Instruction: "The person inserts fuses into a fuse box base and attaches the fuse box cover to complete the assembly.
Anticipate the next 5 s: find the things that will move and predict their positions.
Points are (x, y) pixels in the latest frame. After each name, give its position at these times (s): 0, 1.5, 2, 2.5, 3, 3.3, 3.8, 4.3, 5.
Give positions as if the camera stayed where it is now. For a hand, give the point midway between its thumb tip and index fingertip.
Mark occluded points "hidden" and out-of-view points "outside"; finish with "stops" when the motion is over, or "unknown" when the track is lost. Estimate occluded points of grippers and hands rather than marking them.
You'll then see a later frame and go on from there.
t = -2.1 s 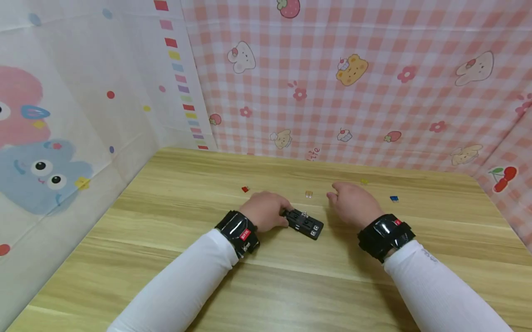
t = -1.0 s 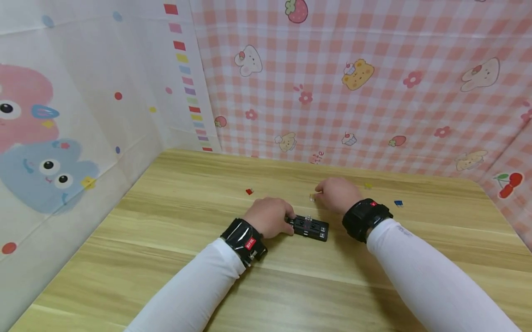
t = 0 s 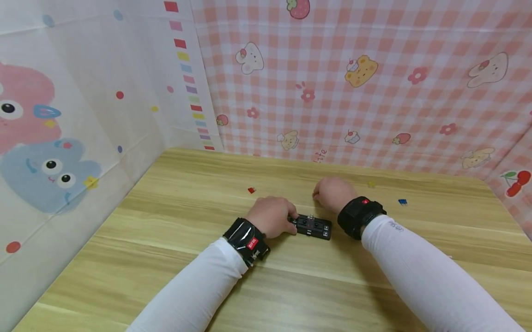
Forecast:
orange blade fuse: (315, 196) (319, 196) (322, 196) (316, 202) (307, 211) (306, 213) (305, 214) stops
right hand: (312, 196) (317, 194) (320, 197) (313, 202) (306, 209) (304, 211) (303, 214) stops

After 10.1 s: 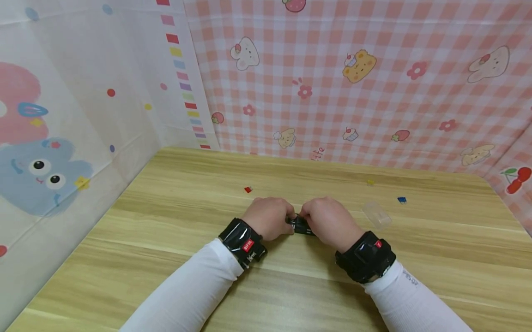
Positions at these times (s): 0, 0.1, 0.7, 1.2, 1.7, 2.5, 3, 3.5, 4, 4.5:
right hand: (300, 217) (300, 217) (300, 217) (301, 217) (301, 217) (301, 216) (301, 216) (301, 216) (328, 196) (366, 188)

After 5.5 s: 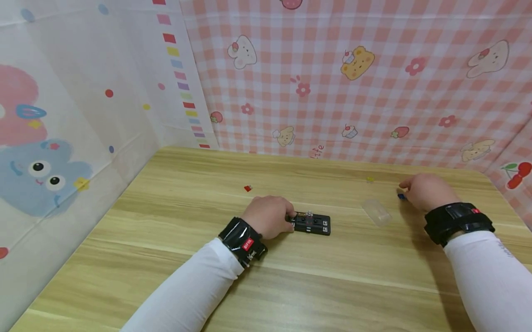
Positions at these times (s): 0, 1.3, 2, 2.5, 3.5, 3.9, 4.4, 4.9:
blue blade fuse: (401, 196) (400, 196) (400, 197) (401, 196) (398, 188) (391, 186) (379, 187) (364, 190)
right hand: (396, 189) (396, 194) (397, 195) (398, 195) (394, 189) (386, 186) (373, 187) (359, 190)

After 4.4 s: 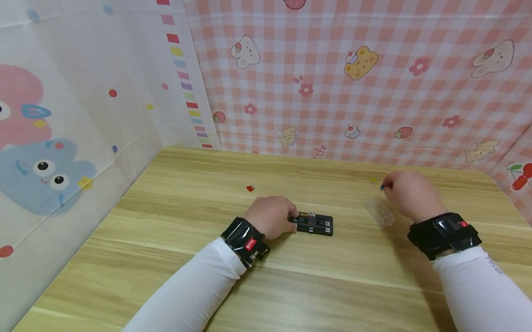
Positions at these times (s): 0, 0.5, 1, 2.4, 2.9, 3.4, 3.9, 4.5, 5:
blue blade fuse: (382, 187) (367, 190) (353, 196) (323, 211) (321, 213) stops
right hand: (376, 187) (362, 190) (348, 195) (320, 209) (319, 211) (317, 213) stops

